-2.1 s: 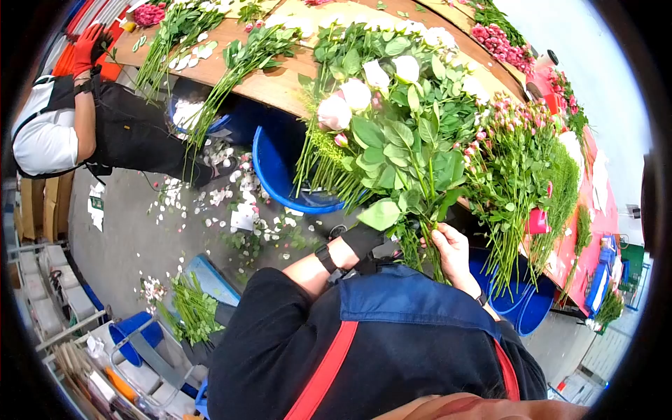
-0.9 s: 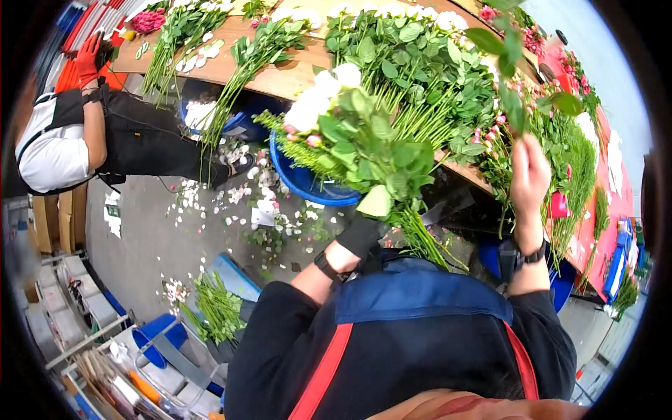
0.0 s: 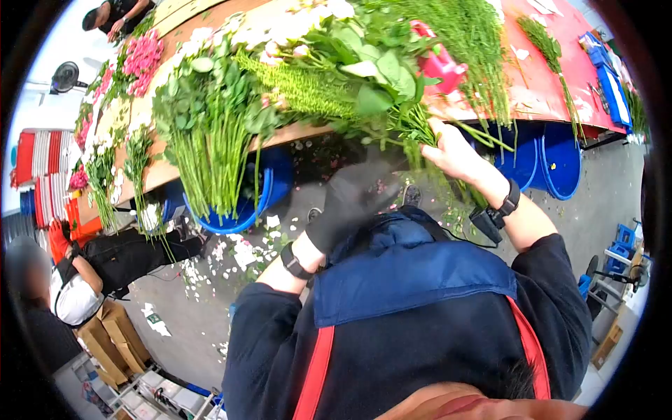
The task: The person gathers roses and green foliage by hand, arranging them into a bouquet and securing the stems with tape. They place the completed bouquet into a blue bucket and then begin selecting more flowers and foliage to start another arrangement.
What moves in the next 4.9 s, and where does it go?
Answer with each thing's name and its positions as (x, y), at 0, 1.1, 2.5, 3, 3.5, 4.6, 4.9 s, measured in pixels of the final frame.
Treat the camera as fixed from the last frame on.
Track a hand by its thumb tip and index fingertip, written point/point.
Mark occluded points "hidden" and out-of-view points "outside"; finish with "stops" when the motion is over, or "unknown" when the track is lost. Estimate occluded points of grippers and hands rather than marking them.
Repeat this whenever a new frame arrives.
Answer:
white rose and foliage bouquet: (362, 84) (456, 113) (453, 144) (490, 85) (567, 55) (559, 58) (559, 58)
pink and white rose bouquet with foliage: hidden hidden hidden hidden hidden (521, 50) (538, 53)
left hand: (390, 185)/(392, 159) (509, 89)/(488, 89) (536, 144)/(517, 141) (563, 116)/(559, 99) (565, 125)/(565, 115) (517, 96)/(512, 76) (534, 81)/(525, 66)
right hand: (419, 147)/(424, 134) (483, 89)/(476, 83) (523, 128)/(509, 125) (573, 137)/(580, 119) (577, 97)/(578, 97) (532, 76)/(529, 80) (557, 90)/(555, 88)

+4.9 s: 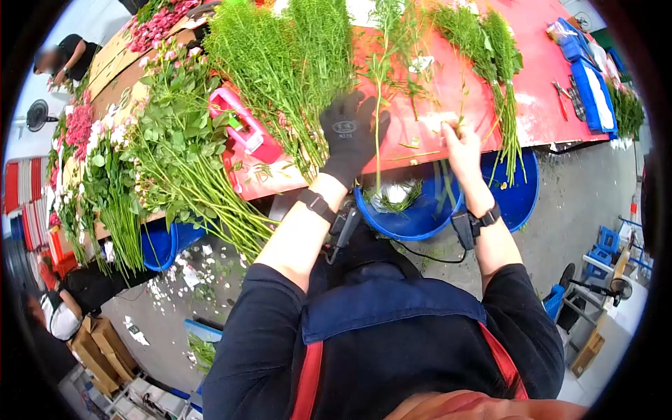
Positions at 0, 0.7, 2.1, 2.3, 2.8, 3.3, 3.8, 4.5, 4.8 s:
pink and white rose bouquet with foliage: (410, 68) (427, 78) (190, 238) (168, 270) (160, 273) (166, 234) (163, 240) (142, 261) (134, 264)
left hand: (386, 123)/(372, 100) (409, 135)/(425, 106) (248, 237)/(254, 215) (204, 286)/(209, 254) (175, 270)/(179, 259) (177, 233)/(183, 221) (185, 254)/(186, 243) (168, 280)/(170, 273) (154, 276)/(164, 262)
right hand: (447, 124)/(444, 121) (432, 126)/(430, 128) (350, 182)/(352, 158) (278, 295)/(276, 283) (192, 219)/(198, 208) (201, 244)/(200, 236) (196, 221)/(193, 212) (192, 289)/(189, 278) (180, 294)/(175, 283)

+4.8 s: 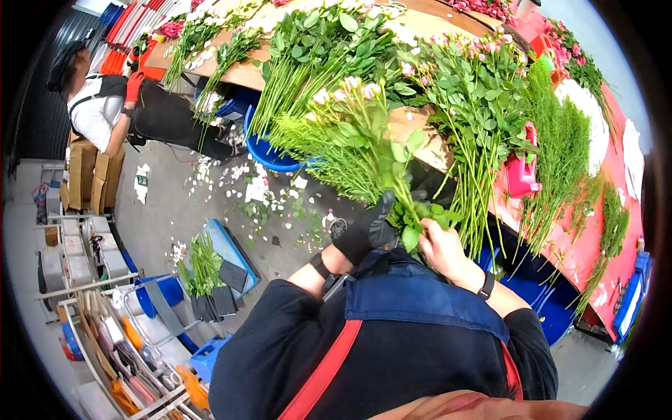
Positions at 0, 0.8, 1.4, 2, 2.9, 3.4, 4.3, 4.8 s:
pink and white rose bouquet with foliage: (362, 157) (212, 137) (219, 127) (234, 115) (253, 94) (320, 91) (383, 138) (398, 125)
left hand: (393, 196)/(413, 193) (234, 146)/(245, 145) (236, 140)/(245, 141) (250, 132)/(264, 132) (273, 106)/(287, 107) (359, 120)/(374, 125) (406, 173)/(420, 173) (403, 186)/(414, 174)
right hand: (415, 240)/(421, 226) (318, 84)/(327, 90) (327, 73)/(339, 75) (359, 87)/(360, 95) (521, 58)/(529, 73) (473, 136)/(475, 131) (439, 217)/(445, 200) (425, 227)/(434, 206)

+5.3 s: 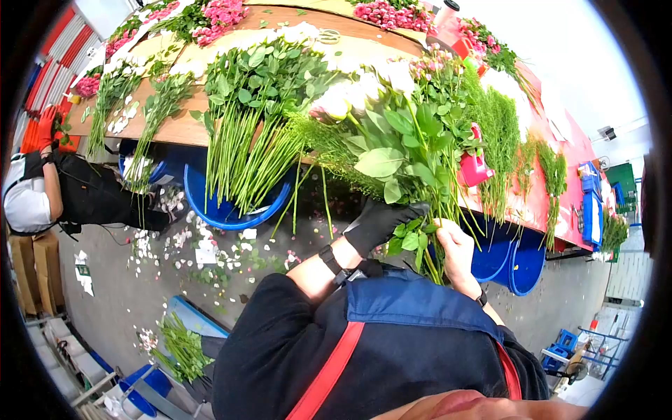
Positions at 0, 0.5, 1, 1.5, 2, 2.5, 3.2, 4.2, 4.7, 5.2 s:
pink and white rose bouquet with foliage: (394, 152) (418, 153) (483, 168) (512, 192) (521, 196) (538, 203) (547, 206) (569, 199) (571, 196) (570, 193)
left hand: (414, 211)/(424, 206) (428, 206)/(435, 198) (471, 202)/(468, 200) (491, 216)/(490, 209) (497, 194)/(487, 189) (517, 217)/(504, 205) (513, 208)/(496, 200) (537, 219)/(543, 208) (528, 224)/(534, 215) (511, 222)/(515, 214)
right hand: (438, 232)/(436, 222) (444, 224)/(444, 216) (460, 238)/(464, 210) (505, 226)/(498, 222) (512, 181)/(511, 183) (504, 190)/(507, 181) (542, 200)/(534, 198) (543, 240)/(553, 229) (555, 215)/(556, 218) (526, 203)/(526, 204)

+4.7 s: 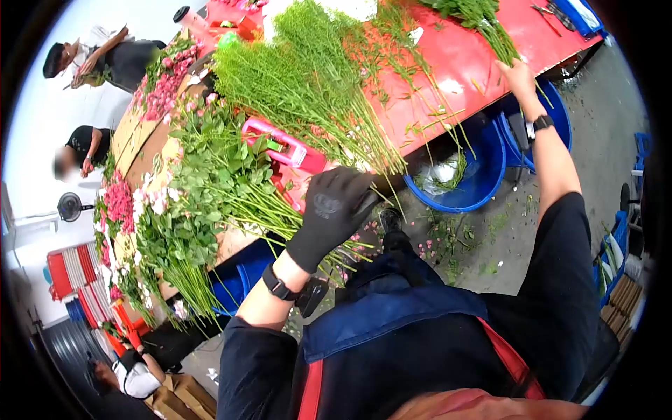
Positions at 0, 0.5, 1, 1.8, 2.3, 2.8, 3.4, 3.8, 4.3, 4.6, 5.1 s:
pink rose and feathery foliage bunch: hidden hidden hidden (334, 76) (334, 76) (334, 76) (318, 106) (297, 134) (254, 183) (247, 202) (225, 237)
left hand: (373, 199)/(373, 175) (343, 218)/(339, 202) (346, 220)/(341, 207) (374, 135)/(372, 112) (380, 134)/(377, 108) (379, 134)/(376, 109) (353, 154)/(364, 128) (319, 170)/(334, 148) (296, 205)/(313, 185) (270, 229)/(282, 205) (245, 266)/(250, 252)
right hand: (498, 61)/(507, 61) (434, 91)/(439, 91) (382, 116)/(389, 112) (386, 123)/(393, 123) (421, 108)/(429, 103) (451, 91)/(446, 82) (416, 204)/(411, 190) (415, 186)/(417, 183) (374, 156)/(370, 146) (357, 246)/(352, 240) (297, 288)/(291, 264)

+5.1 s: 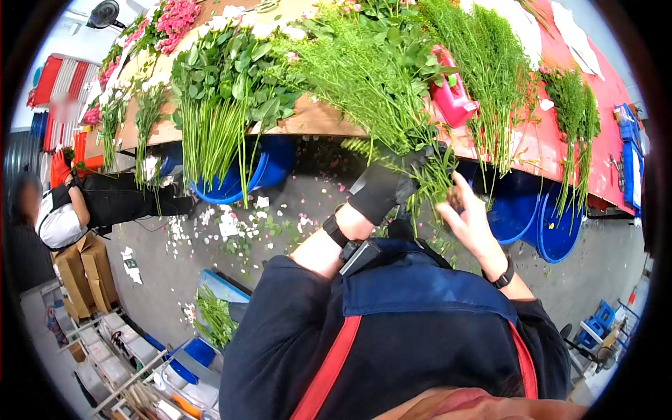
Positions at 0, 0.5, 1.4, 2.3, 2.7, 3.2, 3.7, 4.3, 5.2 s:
pink rose and feathery foliage bunch: (378, 105) (284, 153) (272, 144) (331, 90) (330, 92) (293, 111) (281, 118) (294, 118) (175, 175)
left hand: (406, 146)/(424, 137) (309, 156)/(328, 147) (293, 154)/(311, 146) (336, 103)/(347, 99) (336, 120)/(346, 111) (311, 178)/(319, 154) (304, 144)/(311, 128) (320, 131)/(331, 120) (174, 199)/(186, 186)
right hand: (444, 202)/(452, 177) (368, 222)/(373, 206) (392, 109)/(403, 106) (412, 143)/(418, 129) (395, 162)/(397, 158) (380, 184)/(378, 176) (379, 138)/(385, 136) (391, 126)/(396, 126) (225, 229)/(230, 225)

